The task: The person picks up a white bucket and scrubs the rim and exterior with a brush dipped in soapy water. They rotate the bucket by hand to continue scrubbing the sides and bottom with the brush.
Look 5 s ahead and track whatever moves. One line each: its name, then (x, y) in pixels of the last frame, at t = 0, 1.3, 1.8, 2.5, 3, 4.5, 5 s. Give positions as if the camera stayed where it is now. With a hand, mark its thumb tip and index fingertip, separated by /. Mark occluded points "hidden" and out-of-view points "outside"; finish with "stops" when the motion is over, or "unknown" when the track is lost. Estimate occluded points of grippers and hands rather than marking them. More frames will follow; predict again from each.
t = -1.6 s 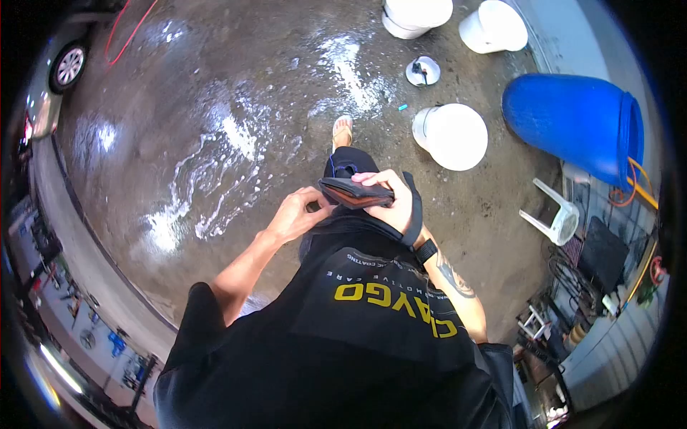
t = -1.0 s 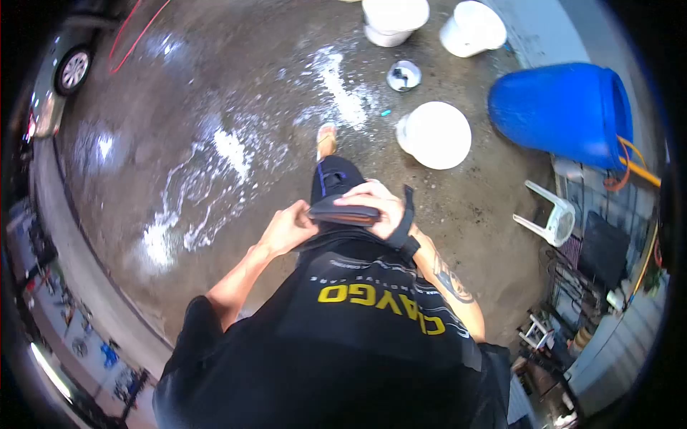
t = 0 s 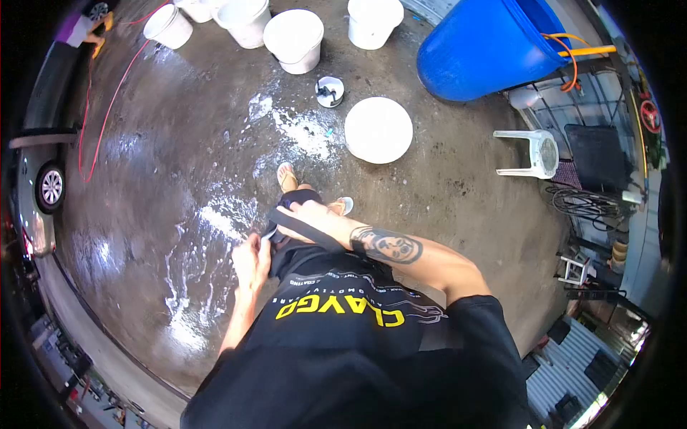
large white plastic bucket: (378, 130) (378, 130) (378, 130) (378, 130) (378, 135) (272, 92) (278, 92)
left hand: (265, 236)/(260, 244) (198, 219)/(208, 213) (211, 192)/(215, 175) (240, 236)/(237, 230) (282, 150)/(278, 156) (240, 89)/(234, 95) (247, 84)/(242, 84)
right hand: (291, 233)/(289, 223) (266, 210)/(273, 205) (293, 207)/(299, 192) (368, 184)/(367, 184) (401, 151)/(409, 153) (322, 90)/(328, 90) (335, 96)/(325, 90)

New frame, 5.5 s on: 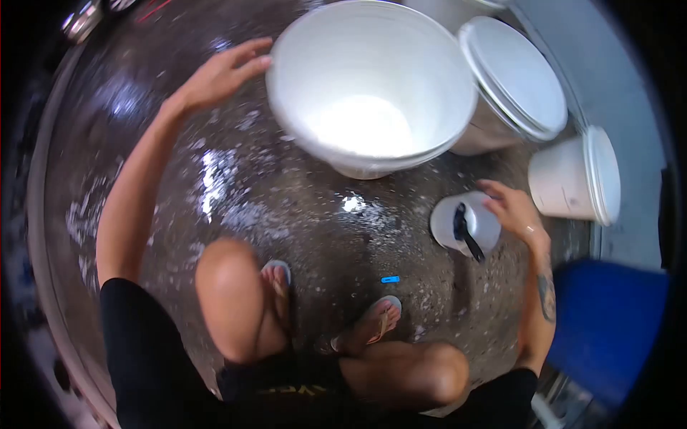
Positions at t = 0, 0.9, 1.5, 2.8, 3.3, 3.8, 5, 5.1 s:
large white plastic bucket: (370, 90) (398, 93) (394, 91) (406, 97) (406, 96) (401, 93) stops
left hand: (265, 60)/(266, 40) (202, 360)/(190, 337) (154, 306)/(165, 311) (215, 375)/(200, 359) (173, 341)/(171, 329) (199, 313)/(195, 298) (208, 338)/(197, 325) (211, 340)/(202, 325)
right hand: (486, 200)/(483, 182) (462, 109)/(461, 97) (454, 108)/(456, 95) (459, 111)/(460, 100) (456, 112)/(459, 102) (453, 111)/(455, 101) (444, 109)/(447, 96) (445, 109)/(449, 97)

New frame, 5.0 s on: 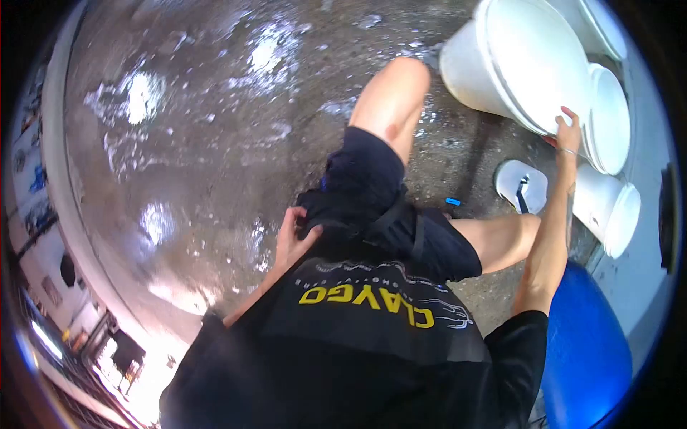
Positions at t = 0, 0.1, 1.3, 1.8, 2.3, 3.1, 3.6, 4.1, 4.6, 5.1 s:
large white plastic bucket: (517, 62) (519, 66) (511, 56) (497, 87) (523, 141) (516, 134) (509, 128) (502, 170) (451, 173) (540, 180)
black scrub brush: (522, 193) (522, 193) (515, 188) (521, 189) (561, 214) (587, 167) (587, 161) hidden hidden hidden
left hand: (319, 226)/(304, 212) (319, 228)/(308, 212) (515, 4)/outside (466, 42)/(446, 15) (529, 134)/(513, 123) (569, 109)/(554, 93) (562, 103)/(552, 91) (487, 211)/(498, 196) (403, 247)/(427, 232) (528, 174)/(564, 163)
right hand: (554, 113)/(559, 104) (555, 114)/(561, 106) (518, 179)/(528, 173) (524, 178)/(527, 172) (556, 208)/(577, 205) (568, 153)/(595, 143) (573, 149)/(597, 138) (438, 236)/(436, 224) (513, 204)/(523, 194) (519, 177)/(518, 176)

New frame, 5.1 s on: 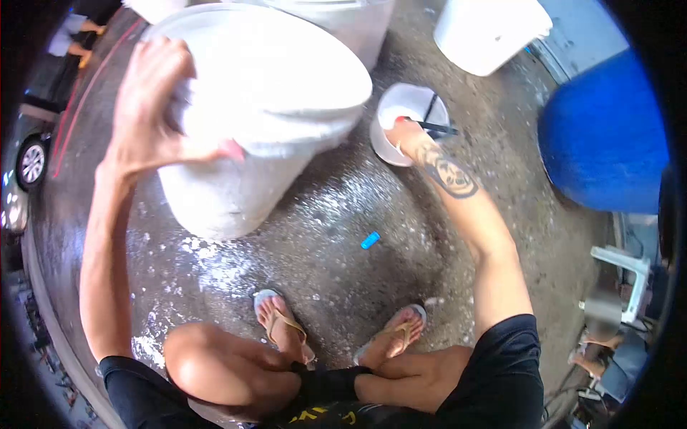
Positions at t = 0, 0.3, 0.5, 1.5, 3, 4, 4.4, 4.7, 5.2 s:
large white plastic bucket: (247, 123) (235, 132) (233, 148) (321, 162) (336, 181) (306, 140) stops
black scrub brush: hidden hidden hidden (462, 225) (440, 195) (413, 157) (414, 163) (413, 156) (412, 176)
left hand: (231, 146)/(187, 75) (206, 156)/(227, 96) (160, 158)/(191, 70) (345, 55)/(399, 61) (376, 77)/(360, 79) (395, 83)/(388, 75) (398, 80)/(392, 76) (397, 82)/(390, 77) (399, 87)/(394, 81)
right hand: (385, 131)/(390, 131) (414, 167)/(418, 161) (440, 204)/(435, 182) (453, 235)/(482, 200) (420, 216)/(463, 164) (395, 178)/(429, 137) (393, 180)/(427, 141) (392, 178)/(427, 140) (392, 192)/(427, 157)

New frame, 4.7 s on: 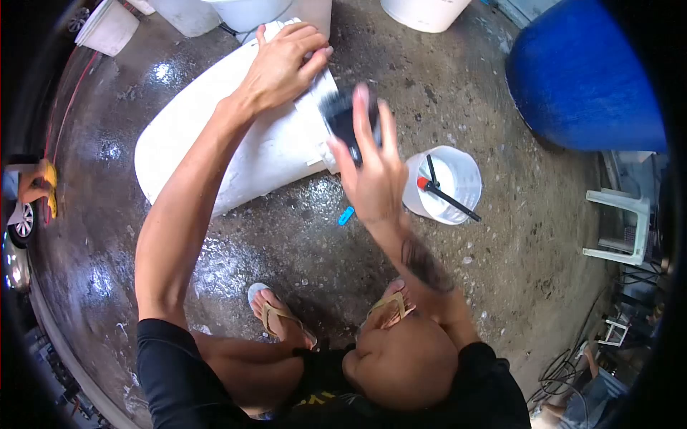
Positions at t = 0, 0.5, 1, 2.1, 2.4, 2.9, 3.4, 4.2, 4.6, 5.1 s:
large white plastic bucket: (247, 129) (250, 128) (248, 127) (244, 141) (258, 160) (252, 153) (246, 161) (270, 167) stops
black scrub brush: (350, 120) (356, 141) (348, 174) (353, 189) (363, 215) (345, 193) (338, 148) (357, 150) (366, 151) (377, 194)
left hand: (324, 51)/(320, 49) (327, 56)/(324, 52) (325, 56)/(321, 50) (338, 71)/(330, 66) (341, 81)/(326, 69) (315, 72)/(324, 60) (321, 55)/(315, 64) (326, 52)/(314, 75) (330, 60)/(315, 68) (332, 66)/(324, 69)
right hand: (335, 147)/(360, 101) (340, 162)/(366, 118) (334, 192)/(345, 155) (340, 202)/(352, 168) (347, 225)/(384, 184) (331, 202)/(363, 154) (327, 177)/(361, 124) (341, 171)/(390, 118) (353, 178)/(397, 128) (359, 198)/(394, 159)

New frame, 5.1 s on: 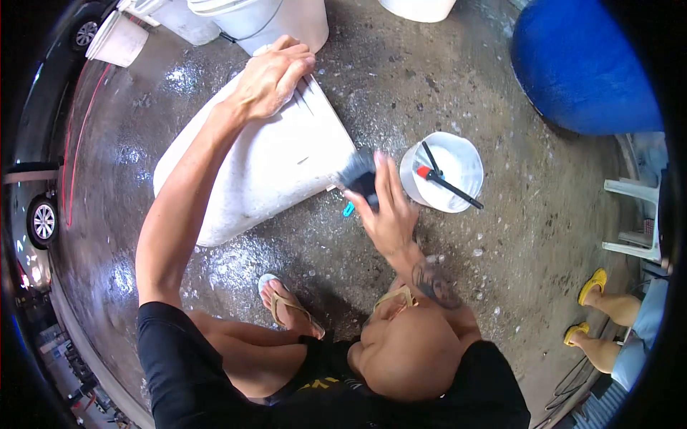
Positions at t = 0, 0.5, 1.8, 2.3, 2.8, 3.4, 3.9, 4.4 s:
large white plastic bucket: (258, 156) (256, 172) (256, 179) (261, 175) (277, 174) (276, 177) (267, 176) (273, 178)
black scrub brush: (362, 180) (382, 209) (364, 195) (375, 192) (393, 194) (340, 152) (315, 151) (321, 149)
left hand: (305, 63)/(304, 67) (333, 97)/(324, 96) (324, 79)/(305, 82) (321, 69)/(305, 69) (305, 60)/(288, 69) (311, 61)/(290, 71) (302, 55)/(283, 71) (307, 60)/(293, 66)
right hand: (346, 185)/(375, 144) (366, 220)/(398, 178) (347, 201)/(389, 149) (356, 188)/(391, 144) (372, 200)/(407, 155) (328, 177)/(354, 115) (316, 184)/(334, 122) (312, 175)/(341, 112)

